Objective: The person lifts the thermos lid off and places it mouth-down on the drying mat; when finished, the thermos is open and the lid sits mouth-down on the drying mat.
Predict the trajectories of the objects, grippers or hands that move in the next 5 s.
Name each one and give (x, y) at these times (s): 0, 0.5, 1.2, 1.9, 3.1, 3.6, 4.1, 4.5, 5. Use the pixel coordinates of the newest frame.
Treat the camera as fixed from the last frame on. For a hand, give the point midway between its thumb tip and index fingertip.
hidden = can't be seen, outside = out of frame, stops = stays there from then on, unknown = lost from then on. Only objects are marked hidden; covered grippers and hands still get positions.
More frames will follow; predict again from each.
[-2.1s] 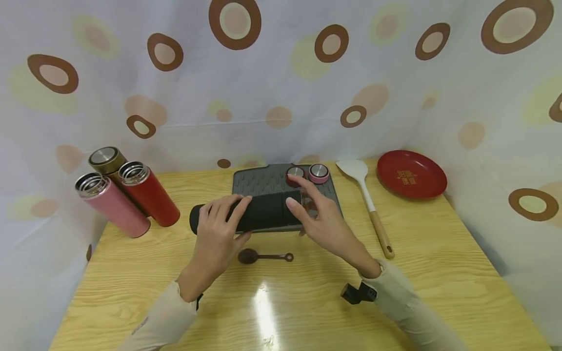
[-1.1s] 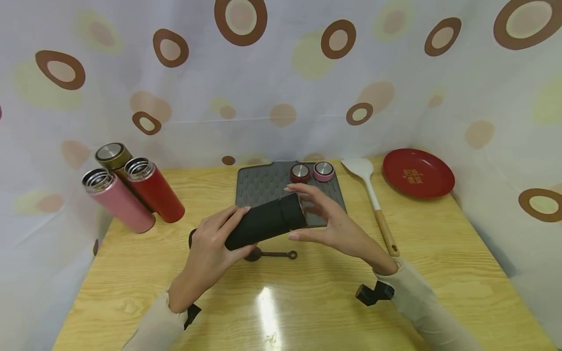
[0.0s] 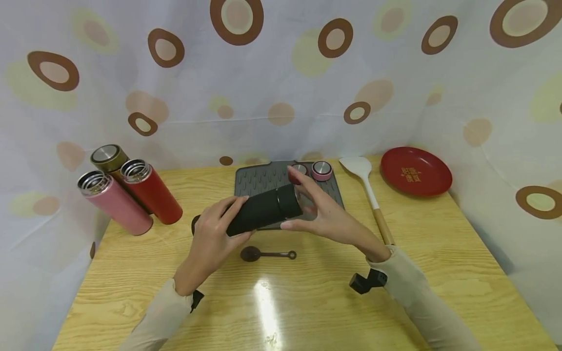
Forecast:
black thermos body: (239, 215) (232, 212) (236, 208) (236, 205) (242, 208) (241, 209) (235, 204) (234, 200) (221, 196)
black thermos lid: (290, 201) (283, 199) (290, 195) (290, 194) (297, 198) (295, 199) (300, 193) (301, 190) (305, 185)
left hand: (257, 214) (253, 211) (257, 207) (256, 205) (261, 208) (260, 209) (250, 203) (245, 199) (231, 195)
right hand: (292, 193) (290, 201) (296, 177) (289, 188) (299, 177) (296, 188) (302, 194) (303, 191) (309, 183)

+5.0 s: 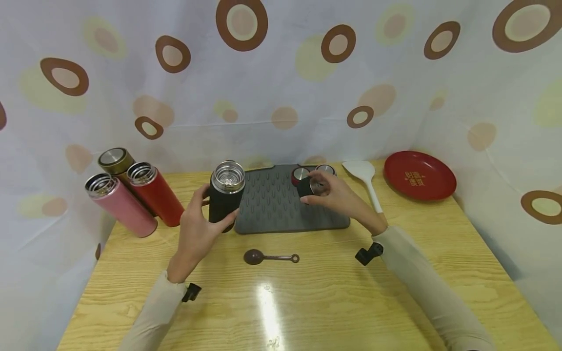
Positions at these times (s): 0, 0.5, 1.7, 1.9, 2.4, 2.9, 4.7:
black thermos body: (225, 199) (198, 197) (162, 211) (161, 213) (158, 214) (150, 215) (153, 215)
black thermos lid: (308, 188) (317, 192) (328, 193) stops
left hand: (234, 198) (208, 195) (171, 207) (171, 210) (168, 212) (155, 209) unknown
right hand: (312, 186) (318, 188) (329, 190) stops

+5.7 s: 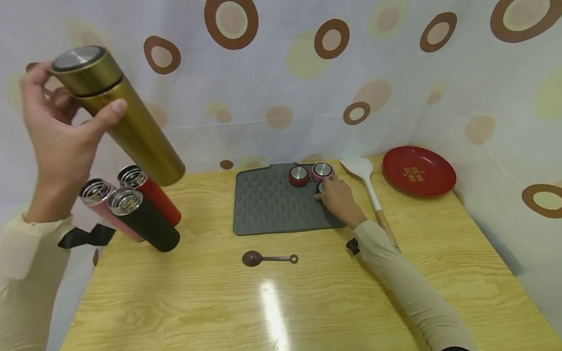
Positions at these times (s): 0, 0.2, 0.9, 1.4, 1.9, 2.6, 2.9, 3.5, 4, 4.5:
gold thermos body: (139, 134) (188, 168) (232, 228) (239, 244) (245, 228) (238, 224) (237, 219) (238, 218) (241, 227) (242, 229)
gold thermos lid: (87, 70) (145, 108) (233, 169) (268, 201) (288, 206) (291, 213) (289, 210) (286, 208) (288, 217) (288, 217)
left hand: (113, 91) (166, 125) (238, 183) (268, 208) (278, 217) (276, 217) (274, 216) (273, 214) (274, 222) (275, 223)
right hand: (325, 189) (325, 188) (325, 184) (285, 192) (284, 203) (296, 201) (294, 208) (293, 199) (290, 220) (290, 207)

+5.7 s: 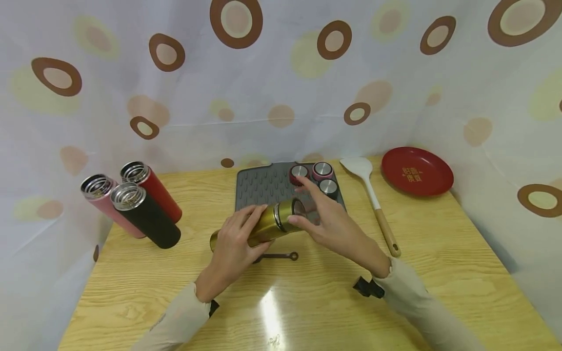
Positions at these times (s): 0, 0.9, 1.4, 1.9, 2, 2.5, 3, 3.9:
gold thermos body: (246, 229) (248, 225) (233, 216) (226, 215) (226, 214) (218, 214) (174, 211) (114, 240)
gold thermos lid: (292, 214) (315, 203) (310, 192) (302, 195) stops
left hand: (277, 223) (268, 220) (247, 208) (237, 203) (237, 203) (227, 203) (183, 199) (122, 226)
right hand: (297, 199) (313, 207) (312, 192) (303, 193) stops

